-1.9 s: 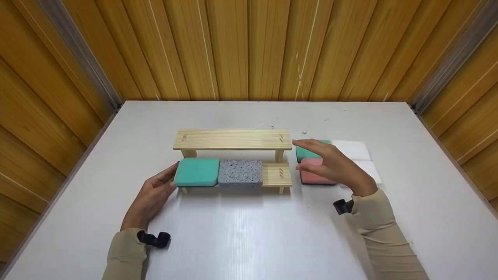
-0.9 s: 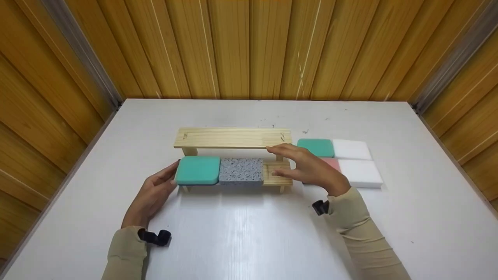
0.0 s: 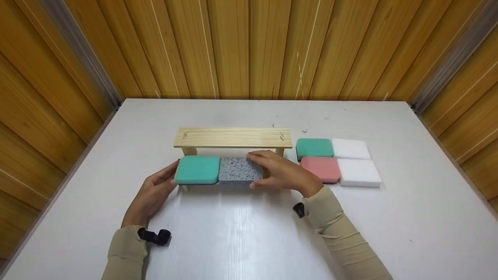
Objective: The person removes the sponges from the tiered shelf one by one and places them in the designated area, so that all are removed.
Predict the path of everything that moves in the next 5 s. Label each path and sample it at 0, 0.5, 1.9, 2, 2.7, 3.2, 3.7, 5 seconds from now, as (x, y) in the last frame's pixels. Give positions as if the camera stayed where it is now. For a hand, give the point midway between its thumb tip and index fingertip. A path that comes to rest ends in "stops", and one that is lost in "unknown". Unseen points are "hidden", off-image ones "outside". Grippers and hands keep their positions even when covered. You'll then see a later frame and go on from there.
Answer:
gray speckled sponge: (240, 170) (241, 170) (248, 174) (250, 174) (264, 177) (274, 179) (284, 181) (309, 186)
right hand: (253, 173) (251, 175) (258, 180) (260, 180) (275, 183) (285, 184) (296, 185) (322, 190)

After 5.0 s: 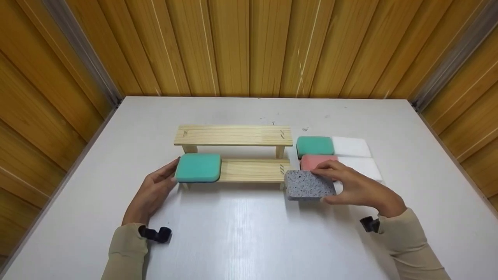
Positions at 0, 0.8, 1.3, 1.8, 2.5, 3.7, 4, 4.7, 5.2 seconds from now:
gray speckled sponge: (310, 184) (319, 186) (321, 189) (323, 191) stops
right hand: (322, 188) (331, 191) (333, 193) (333, 194) (334, 195) (335, 196) (335, 192) (330, 178) (316, 171)

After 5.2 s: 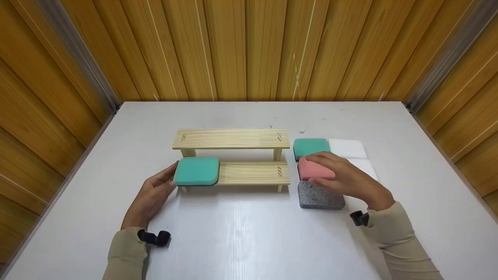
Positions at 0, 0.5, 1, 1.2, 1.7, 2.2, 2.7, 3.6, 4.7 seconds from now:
right hand: (313, 173) (294, 169) (275, 167) (268, 167) (252, 167) (238, 168) (225, 170) unknown

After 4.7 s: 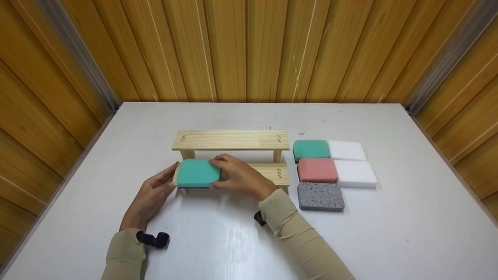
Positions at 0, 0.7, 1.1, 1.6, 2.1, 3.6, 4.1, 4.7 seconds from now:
teal green sponge: (198, 173) (205, 176) (213, 175) (231, 172) (255, 170) (329, 176) (345, 179) (360, 185)
right hand: (214, 176) (221, 178) (229, 178) (248, 174) (272, 172) (344, 178) (362, 180) (377, 187)

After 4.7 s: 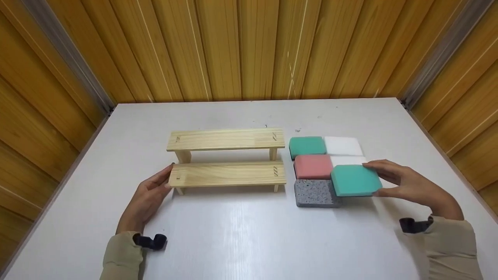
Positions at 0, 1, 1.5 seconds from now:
teal green sponge: (356, 180) (364, 187) (366, 192)
right hand: (374, 182) (380, 189) (383, 192)

